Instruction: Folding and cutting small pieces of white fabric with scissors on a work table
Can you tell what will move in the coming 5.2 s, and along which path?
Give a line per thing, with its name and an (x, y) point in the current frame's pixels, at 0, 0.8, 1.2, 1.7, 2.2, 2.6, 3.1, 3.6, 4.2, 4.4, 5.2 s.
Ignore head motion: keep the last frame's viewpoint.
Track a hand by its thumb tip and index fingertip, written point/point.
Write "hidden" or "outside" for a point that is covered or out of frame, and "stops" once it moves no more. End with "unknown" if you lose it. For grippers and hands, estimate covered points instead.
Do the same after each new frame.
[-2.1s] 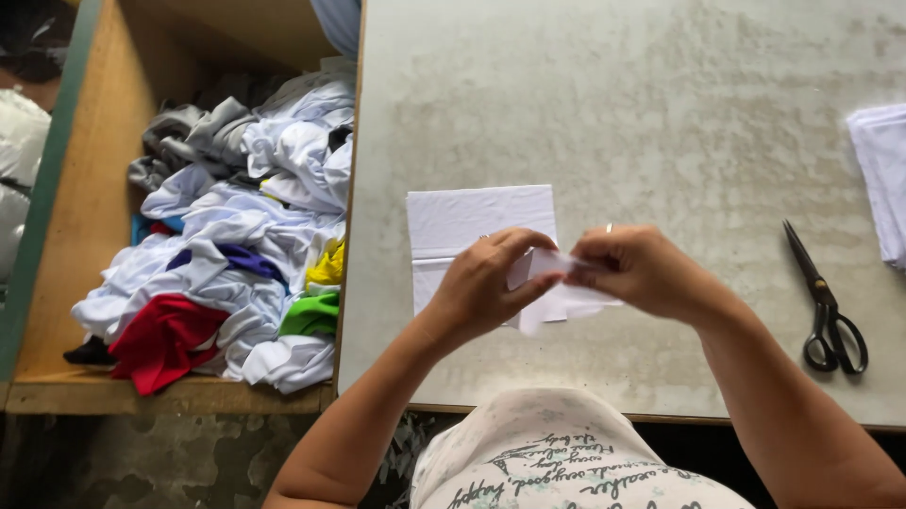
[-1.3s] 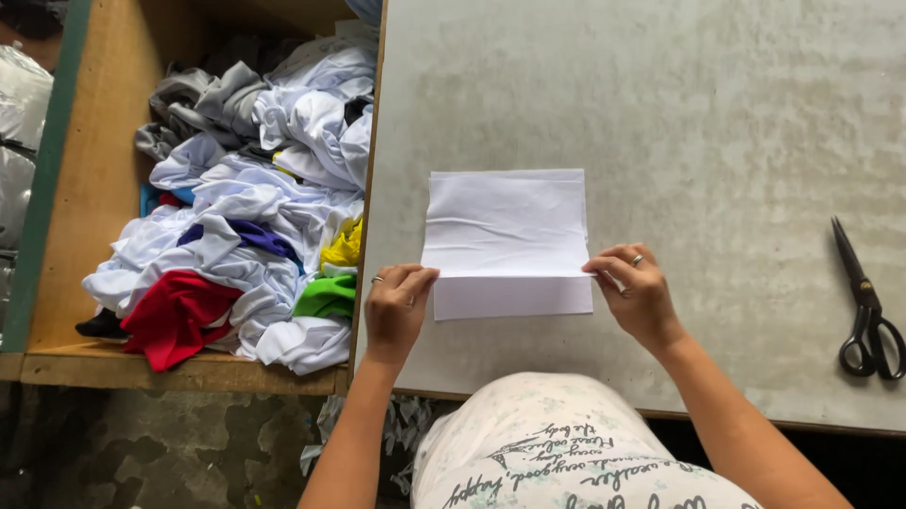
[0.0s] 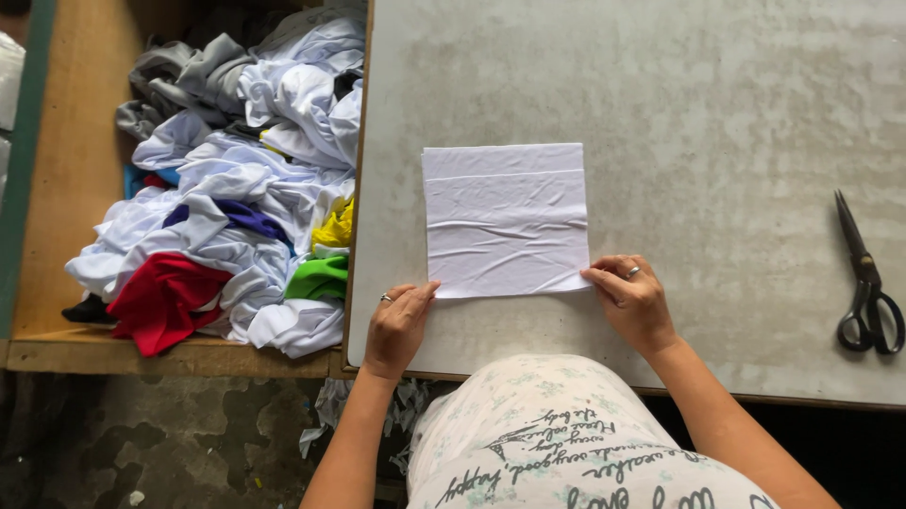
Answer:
black tailor scissors: (866, 276) (866, 276) (866, 276) (869, 278) (763, 270) (664, 212) (637, 210) (637, 207) (608, 209) (586, 209) (553, 211)
small white fabric rectangle: (507, 238) (506, 238) (492, 272) stops
left hand: (429, 298)/(438, 282) (497, 277)/(465, 233) (483, 315)/(452, 270) (528, 274)/(488, 229) (533, 248)/(476, 216) (541, 242)/(468, 217) stops
right hand: (598, 277)/(587, 277) (592, 290)/(572, 281) (613, 325)/(590, 308) (848, 331)/(889, 312) (790, 300)/(818, 305) (698, 228)/(727, 220) (673, 230)/(707, 211) (673, 229)/(711, 204) (644, 232)/(682, 198) (625, 236)/(658, 214) (589, 238)/(628, 219)

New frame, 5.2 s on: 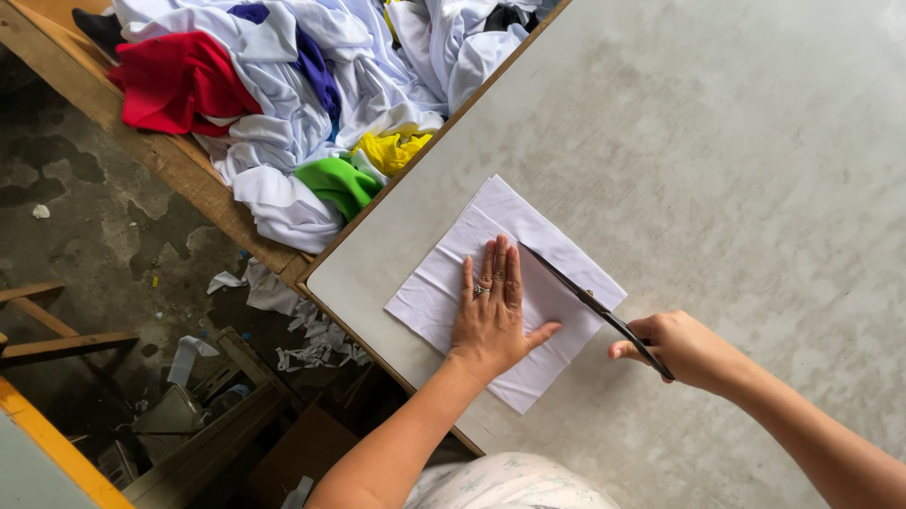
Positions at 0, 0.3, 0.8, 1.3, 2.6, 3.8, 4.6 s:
black tailor scissors: (597, 308) (579, 296) (559, 279) (544, 271) (556, 273) (622, 304) (763, 400)
narrow white fabric strip: hidden hidden hidden hidden (533, 234) (555, 240) hidden
left hand: (562, 328)/(514, 249) (560, 329)/(511, 250) (559, 330)/(509, 251) (556, 331)/(508, 252) (448, 226)/(465, 173) (496, 196)/(501, 169) (342, 290)/(333, 285)
right hand: (605, 353)/(652, 367) (584, 338)/(632, 347) (566, 323)/(617, 333) (545, 316)/(600, 320) (565, 317)/(616, 328) (611, 344)/(667, 354) (681, 388)/(709, 377)

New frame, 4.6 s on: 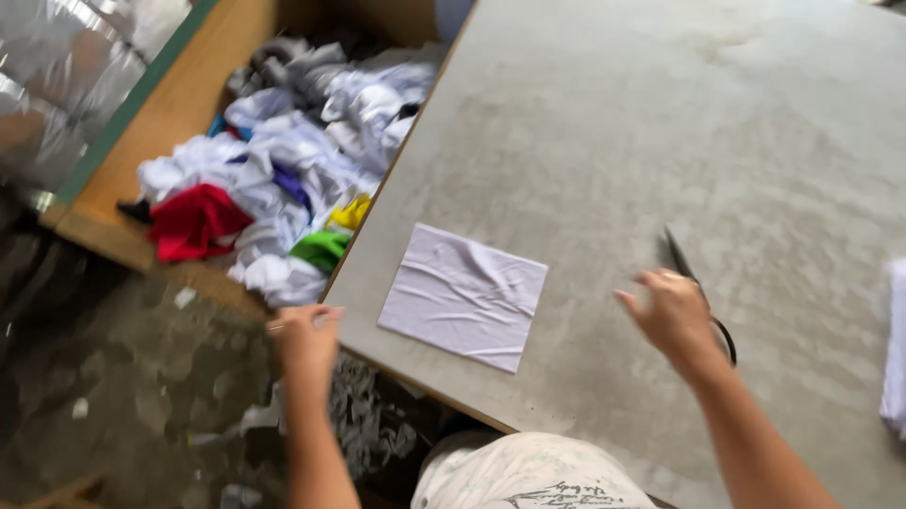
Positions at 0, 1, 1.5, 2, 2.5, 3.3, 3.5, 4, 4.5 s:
black tailor scissors: (694, 290) (694, 290) (694, 290) (694, 290) (698, 333) (690, 377) stops
small white fabric rectangle: (464, 297) outside outside outside stops
left hand: (338, 311)/(331, 312) (899, 370)/outside outside (860, 335)/outside (708, 396)/(728, 369) (587, 419)/(610, 404) (554, 417)/(573, 403) (500, 398)/(506, 381) (700, 460)/(724, 453)
right hand: (618, 294)/(636, 280) outside outside outside outside outside outside outside outside

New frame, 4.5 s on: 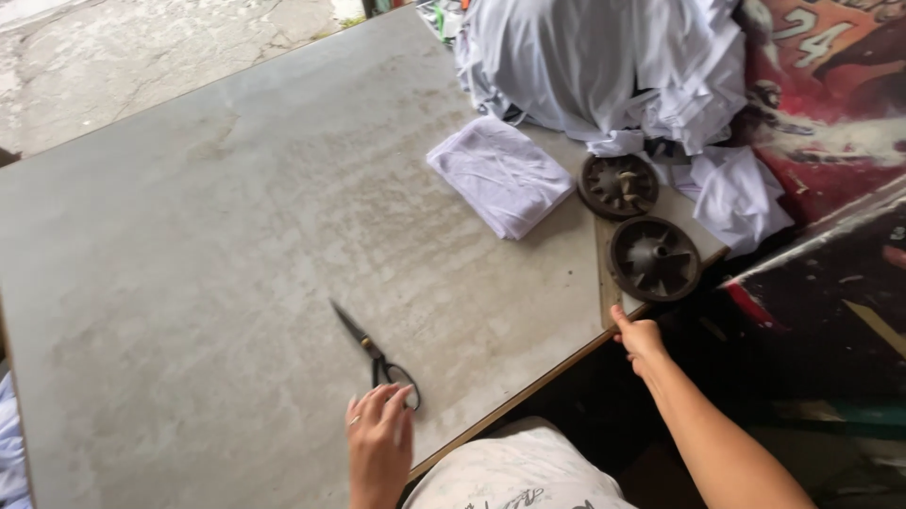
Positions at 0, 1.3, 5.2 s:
metal ruler: (607, 273) (637, 232) hidden
left hand: (407, 410)/(410, 389) (622, 238)/(583, 201) outside
right hand: (611, 304)/(615, 327) (632, 317)/(624, 328) outside

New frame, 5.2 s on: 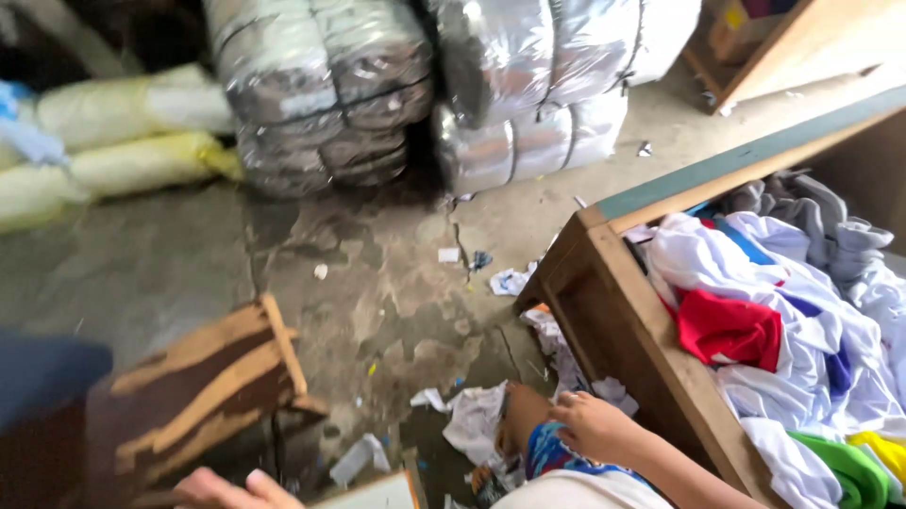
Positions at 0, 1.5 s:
left hand: (251, 474)/(191, 468) (585, 43)/outside
right hand: (557, 435)/(546, 421) (653, 242)/(655, 247)

